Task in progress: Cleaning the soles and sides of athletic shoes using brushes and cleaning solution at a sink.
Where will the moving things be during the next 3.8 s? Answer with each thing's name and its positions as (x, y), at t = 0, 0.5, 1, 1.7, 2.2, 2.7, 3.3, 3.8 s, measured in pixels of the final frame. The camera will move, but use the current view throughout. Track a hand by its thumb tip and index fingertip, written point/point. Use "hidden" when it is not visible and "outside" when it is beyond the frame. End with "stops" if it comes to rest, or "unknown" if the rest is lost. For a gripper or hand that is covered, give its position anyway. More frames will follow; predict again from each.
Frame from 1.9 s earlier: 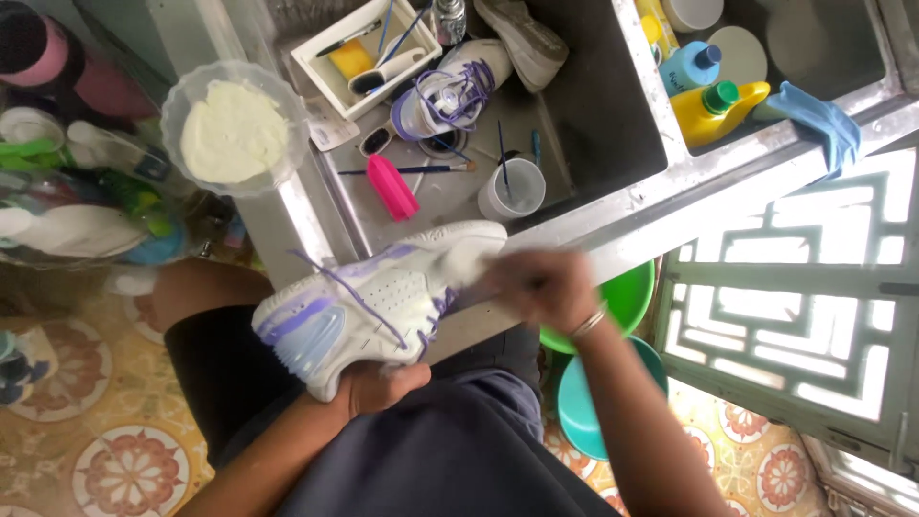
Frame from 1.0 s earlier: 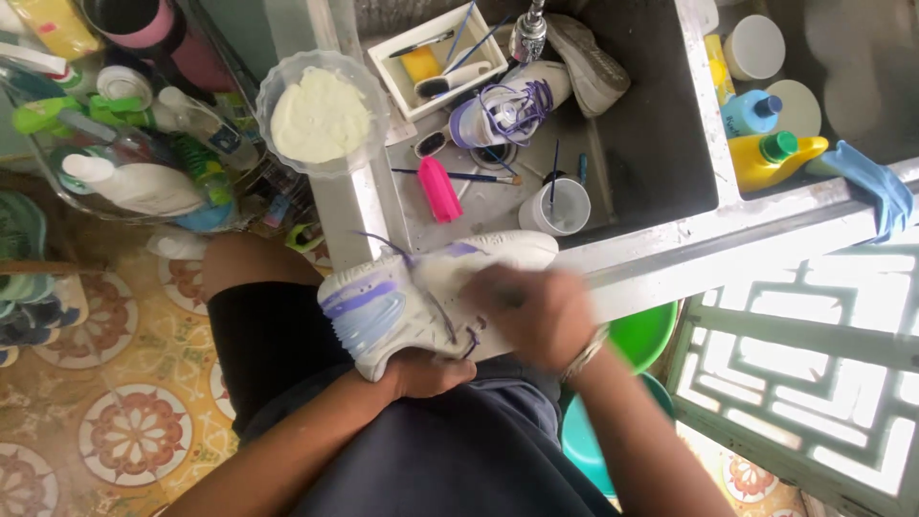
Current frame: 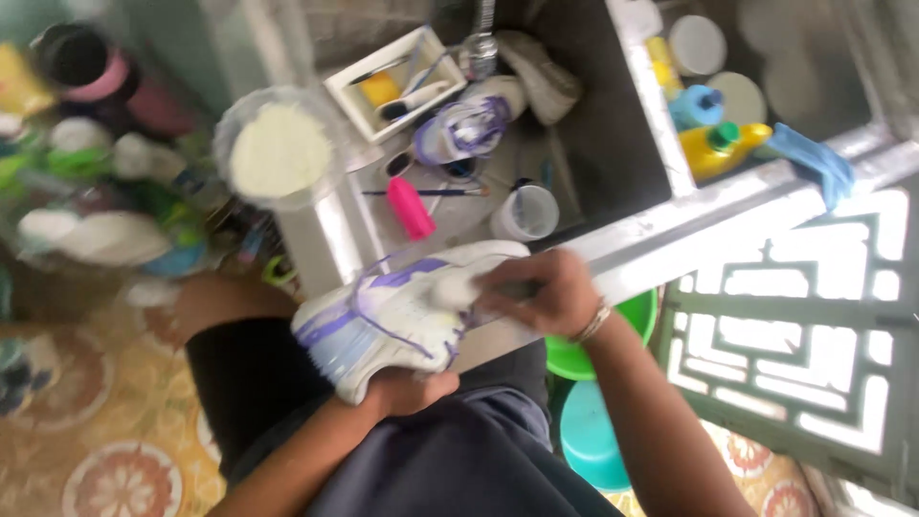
white-bristled scrub brush with dark handle: (474, 292) (579, 204) hidden hidden hidden hidden hidden hidden
left hand: (453, 378)/(454, 329) (460, 371)/(458, 317) (456, 342)/(455, 296) (385, 391)/(386, 356) (380, 434)/(381, 398) (378, 428)/(379, 396) (371, 434)/(372, 406) (449, 390)/(445, 363)
right hand: (481, 303)/(479, 282) (571, 232)/(572, 214) (531, 220)/(537, 201) (529, 218)/(532, 213) (524, 214)/(527, 212) (533, 216)/(535, 209) (533, 216)/(532, 210) (544, 204)/(551, 191)

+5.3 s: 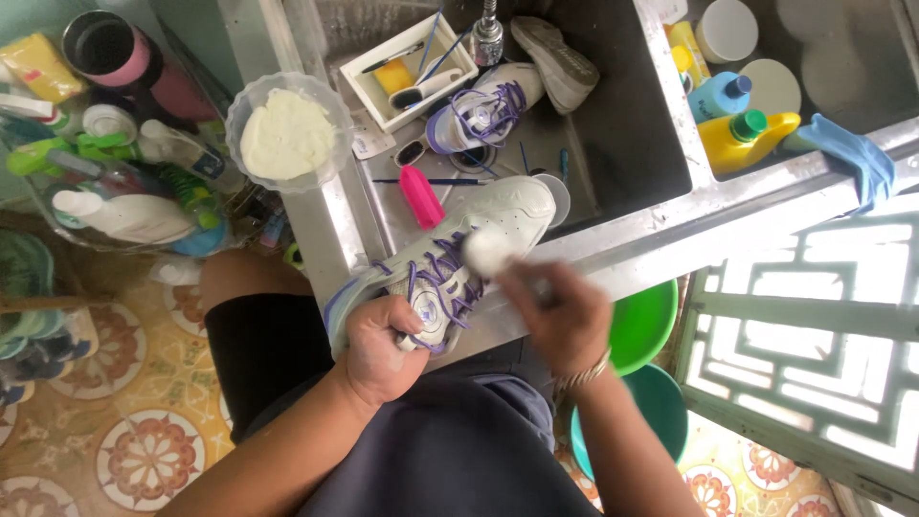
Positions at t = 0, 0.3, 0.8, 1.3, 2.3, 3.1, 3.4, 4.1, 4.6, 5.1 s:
white and purple sneaker: (448, 261) (452, 251) (447, 235) (446, 213) (457, 202) (464, 204) (468, 203) (462, 200) (467, 195) (468, 208)
white-bristled scrub brush with dark handle: (505, 266) (483, 288) (478, 277) (485, 256) (483, 240) (449, 286) (444, 305) (489, 260) (436, 317) (478, 263)
left hand: (416, 315)/(443, 284) (406, 313)/(449, 272) (366, 283)/(421, 242) (298, 206)/(421, 197) (313, 197)/(452, 191) (324, 190)/(459, 193) (331, 192)/(463, 196) (324, 189)/(457, 181) (322, 194)/(449, 178) (320, 204)/(459, 188)
right hand: (491, 289)/(510, 272) (478, 309)/(496, 292) (498, 285)/(516, 275) (468, 293)/(487, 278) (486, 259)/(495, 248) (457, 287)/(461, 282) (468, 294)/(468, 298) (483, 289)/(490, 283) (482, 310)/(487, 308) (497, 263)/(502, 260)

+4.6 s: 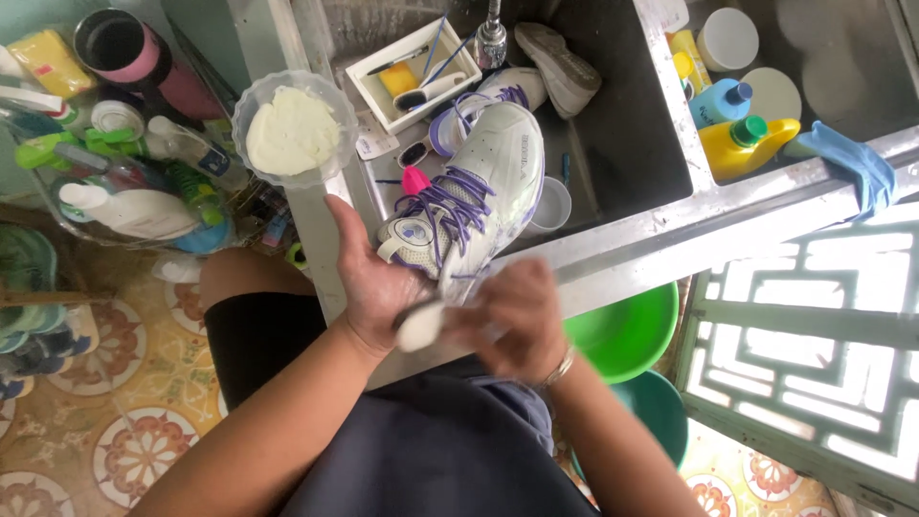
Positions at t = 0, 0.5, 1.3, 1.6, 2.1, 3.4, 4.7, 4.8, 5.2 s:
white and purple sneaker: (471, 201) (472, 214) (483, 217) (488, 212) (454, 236) (437, 280) stops
white-bristled scrub brush with dark handle: (438, 322) (481, 268) (485, 266) (477, 266) (617, 178) (476, 311) (431, 293) (428, 306) (487, 258)
left hand: (328, 197)/(452, 184) (325, 207)/(463, 194) (331, 210)/(473, 211) (333, 209)/(476, 220) (304, 255)/(425, 236) (492, 360)/(491, 330) (493, 372)/(501, 334) (492, 367)/(496, 325) (491, 370)/(486, 332)
right hand: (484, 315)/(489, 313) (500, 268)/(505, 265) (482, 290)/(486, 281) (478, 282)/(485, 277) (605, 189)/(613, 178) (483, 325)/(488, 302) (451, 313)/(443, 295) (443, 317)/(441, 302) (488, 283)/(488, 268)

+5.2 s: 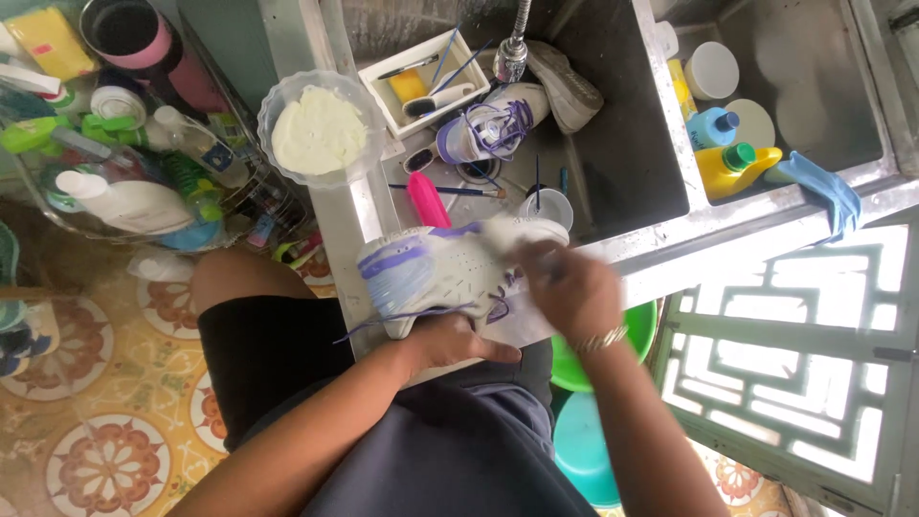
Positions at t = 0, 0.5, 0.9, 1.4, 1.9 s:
white-bristled scrub brush with dark handle: (515, 246) (472, 289) (461, 313) (551, 257) (484, 316)
left hand: (508, 358)/(499, 323) (505, 349)/(509, 328) (497, 350)/(503, 321) (511, 361)/(512, 313) (509, 363)/(508, 300)
right hand: (516, 270)/(517, 255) (496, 299)/(491, 288) (496, 310)/(508, 302) (536, 281)/(547, 274) (501, 323)/(503, 303)

